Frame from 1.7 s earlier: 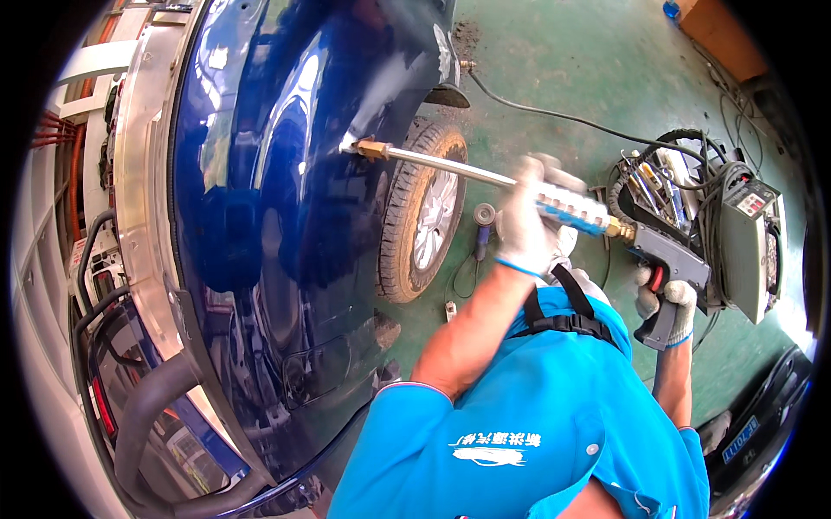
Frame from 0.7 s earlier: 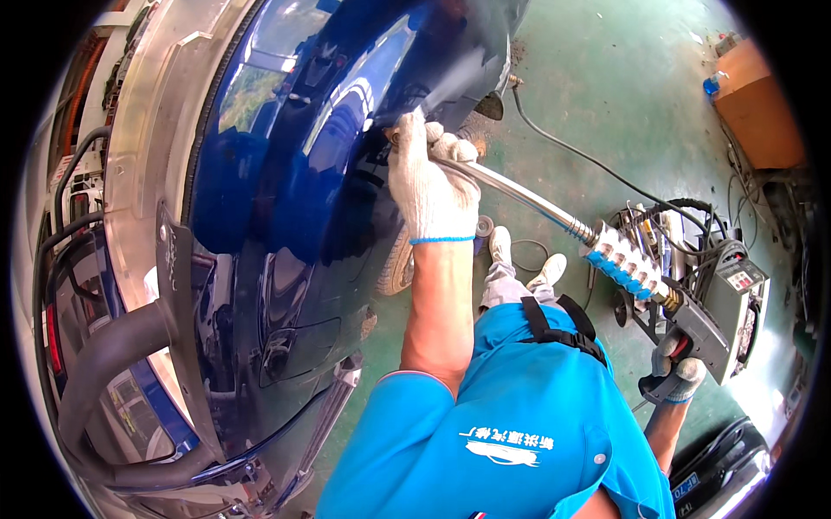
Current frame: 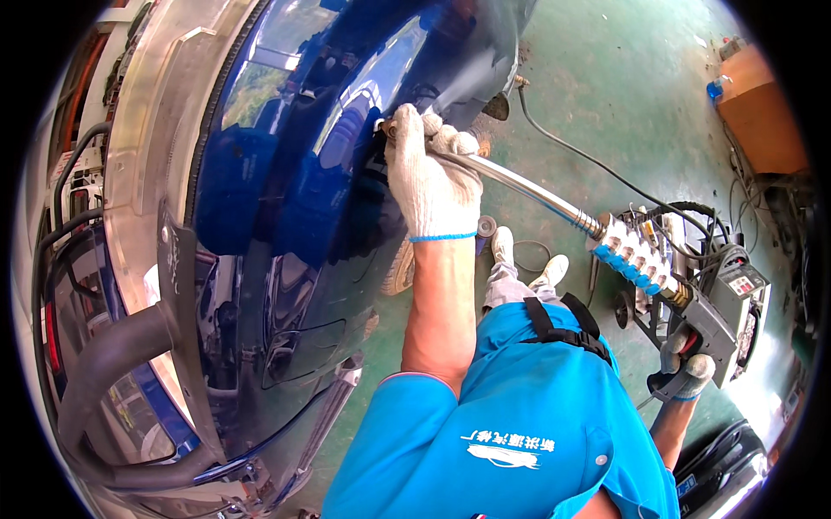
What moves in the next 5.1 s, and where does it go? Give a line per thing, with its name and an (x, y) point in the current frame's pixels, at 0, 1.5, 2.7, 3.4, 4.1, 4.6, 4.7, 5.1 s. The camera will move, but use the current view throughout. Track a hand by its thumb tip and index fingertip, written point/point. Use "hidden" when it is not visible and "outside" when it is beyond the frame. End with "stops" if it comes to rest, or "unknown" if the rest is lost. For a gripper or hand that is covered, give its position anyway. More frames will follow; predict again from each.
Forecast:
metal slide hammer rod with copper tip: (543, 197) (543, 194) (526, 264) (486, 414) (421, 465) (404, 466) (396, 477) (405, 500)
black welding gun with red trigger: (708, 331) (715, 336) (647, 355) (625, 375) (543, 421) (535, 438) (539, 436) (598, 399)
left hand: (398, 113)/(415, 113) (472, 155)/(510, 133) (569, 316)/(583, 306) (511, 442)/(532, 448) (407, 463)/(427, 475) (387, 478)/(408, 488) (380, 491)/(400, 499) (377, 503)/(398, 507)
right hand: (695, 365)/(684, 325) (703, 381)/(691, 331) (655, 361)/(641, 345) (645, 363)/(619, 373) (564, 425)/(551, 426) (547, 461)/(548, 448) (551, 458)/(551, 445) (591, 402)/(593, 399)

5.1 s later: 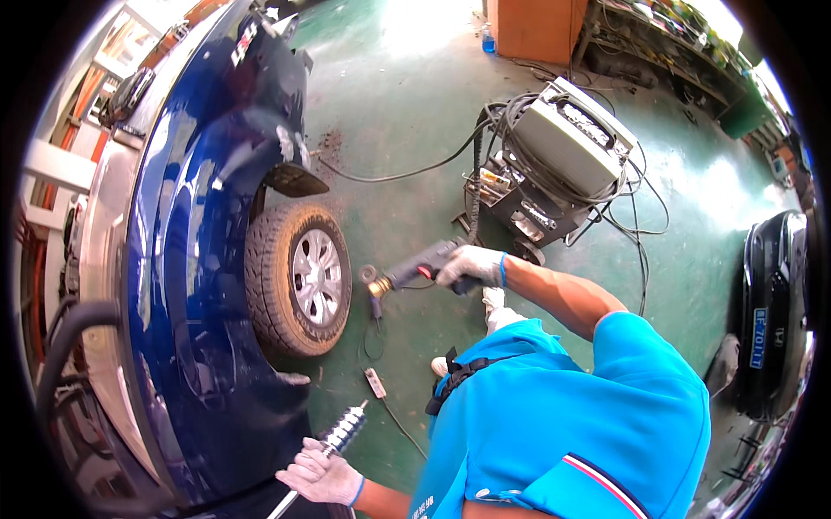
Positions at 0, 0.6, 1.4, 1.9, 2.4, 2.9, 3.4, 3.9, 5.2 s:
metal slide hammer rod with copper tip: (312, 470) (325, 404) (320, 325) (340, 353) (362, 327) (522, 269) (539, 242) (541, 76) (559, 72)
black welding gun with red trigger: (428, 263) (639, 32) (629, 238) (613, 208) (624, 208) (624, 208) (624, 208) (624, 208) hidden
left hand: (276, 471)/(309, 481) (277, 402)/(305, 424) (271, 313)/(306, 341) (300, 350)/(332, 367) (332, 307)/(358, 319) (374, 354)/(382, 356) (380, 361)/(381, 365) (389, 381)/(394, 385) (391, 298)/(391, 307)
right hand: (440, 279)/(444, 277) (654, 30)/(617, 19) (635, 234)/(627, 231) (610, 202)/(601, 204) (438, 317)/(410, 294) (528, 299)/(536, 301) (557, 276)/(560, 271) (572, 110)/(571, 94) (573, 75)/(569, 75)

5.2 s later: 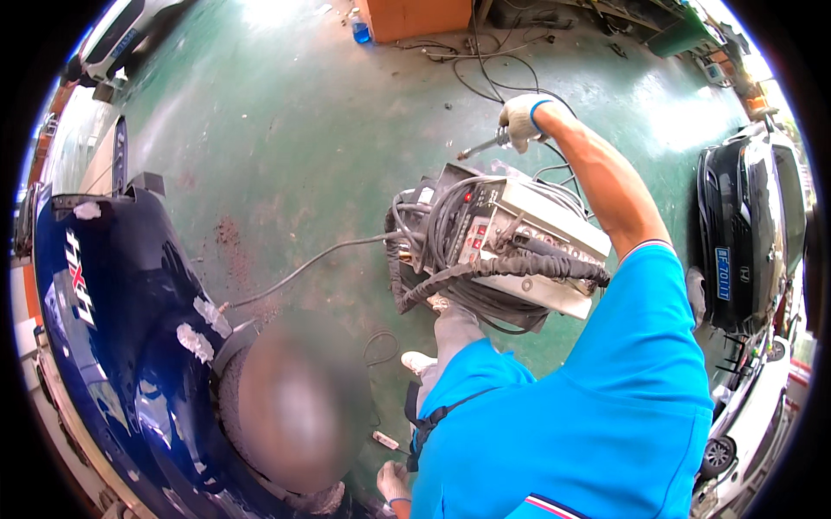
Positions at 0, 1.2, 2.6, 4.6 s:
black ground cable with clamp: (312, 259) (312, 259) (326, 252) (476, 200)
left hand: (391, 463)/(393, 463) (411, 450)/(414, 447) (142, 505)/(131, 501) (128, 469)/(126, 484)
right hand: (525, 149)/(514, 138) (503, 149)/(497, 134) (256, 312)/(258, 294) (722, 362)/(724, 353)

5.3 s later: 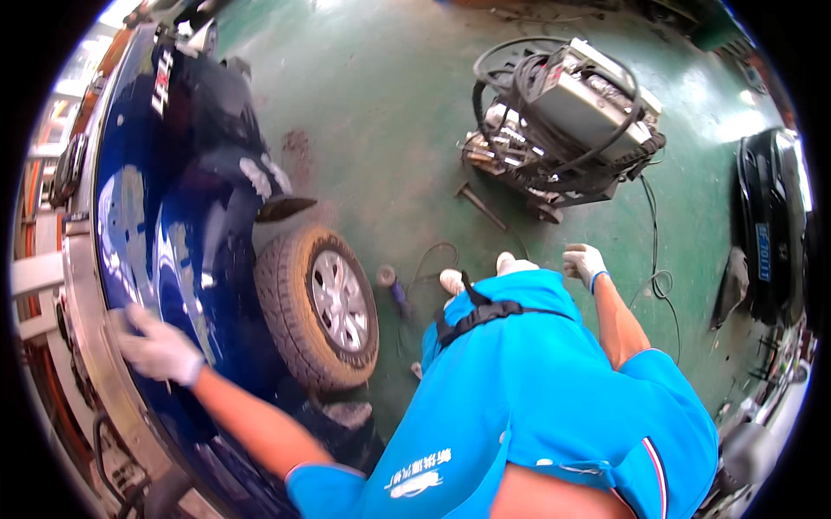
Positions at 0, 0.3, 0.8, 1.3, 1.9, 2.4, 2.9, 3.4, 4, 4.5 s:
blue angle grinder: (393, 289) (393, 289) (393, 289) (388, 289) (391, 267) (371, 199) (337, 155) (316, 168) (306, 172) (302, 172)
left hand: (132, 302)/(117, 316) (429, 371)/(429, 372) (396, 372)/(386, 371) (401, 302)/(384, 306) (404, 288)/(402, 289) (394, 236)/(384, 229) (371, 183)/(360, 188) (349, 195)/(332, 191) (341, 192)/(324, 188) (337, 189)/(323, 189)
right hand: (565, 252)/(565, 246) (566, 249)/(565, 245) (523, 232)/(521, 228) (462, 304)/(461, 303) (441, 294)/(444, 294) (372, 217)/(369, 217) (339, 160)/(335, 167) (315, 172)/(312, 174) (311, 186)/(306, 185) (309, 187)/(302, 185)

